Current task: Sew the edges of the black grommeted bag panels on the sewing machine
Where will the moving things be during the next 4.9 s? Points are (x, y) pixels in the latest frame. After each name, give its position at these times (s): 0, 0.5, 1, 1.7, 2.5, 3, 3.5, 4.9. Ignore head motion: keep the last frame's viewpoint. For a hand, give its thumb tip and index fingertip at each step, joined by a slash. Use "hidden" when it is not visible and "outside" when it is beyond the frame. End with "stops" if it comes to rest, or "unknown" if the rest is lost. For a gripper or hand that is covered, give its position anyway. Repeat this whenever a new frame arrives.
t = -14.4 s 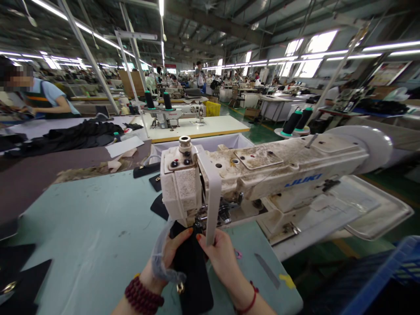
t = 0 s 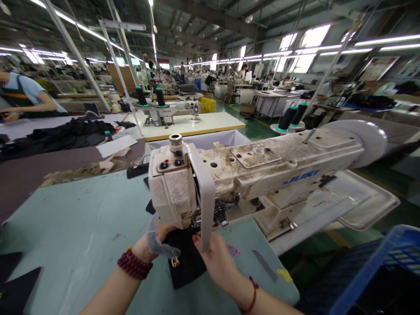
black bag panel with wrapped handle: (182, 245) (179, 244) (179, 245) (176, 243) (176, 244) (176, 244) (175, 240) (167, 227)
right hand: (194, 236)/(198, 251) (193, 237)/(202, 253) (193, 237)/(200, 253) (191, 274)/(194, 276) (198, 261)/(198, 278) (198, 264)/(199, 280) (196, 259)/(199, 273) (190, 234)/(188, 249)

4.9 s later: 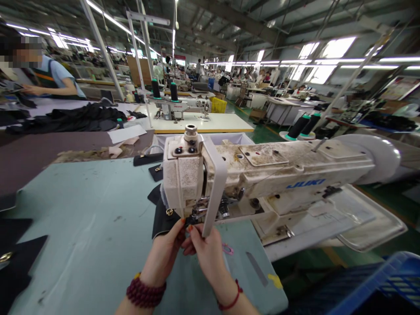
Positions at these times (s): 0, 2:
left hand: (186, 221)/(186, 228) (167, 207)/(164, 204)
right hand: (189, 224)/(185, 239) (388, 131)/(373, 147)

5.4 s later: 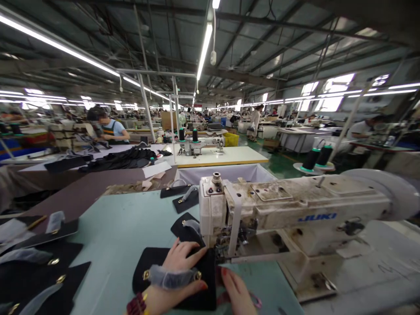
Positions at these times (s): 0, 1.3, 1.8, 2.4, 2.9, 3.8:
black bag panel with wrapped handle: (175, 277) (179, 288) (175, 286) (179, 270) (178, 274) (182, 263)
left hand: (205, 287)/(207, 250) (203, 284)/(208, 255) (206, 280)/(210, 258) (207, 267)/(210, 254) unknown
right hand: (219, 268)/(210, 277) (217, 261)/(215, 279) (218, 267)/(220, 286) (217, 255)/(219, 277) (217, 275)/(215, 300) (216, 254)/(213, 277)

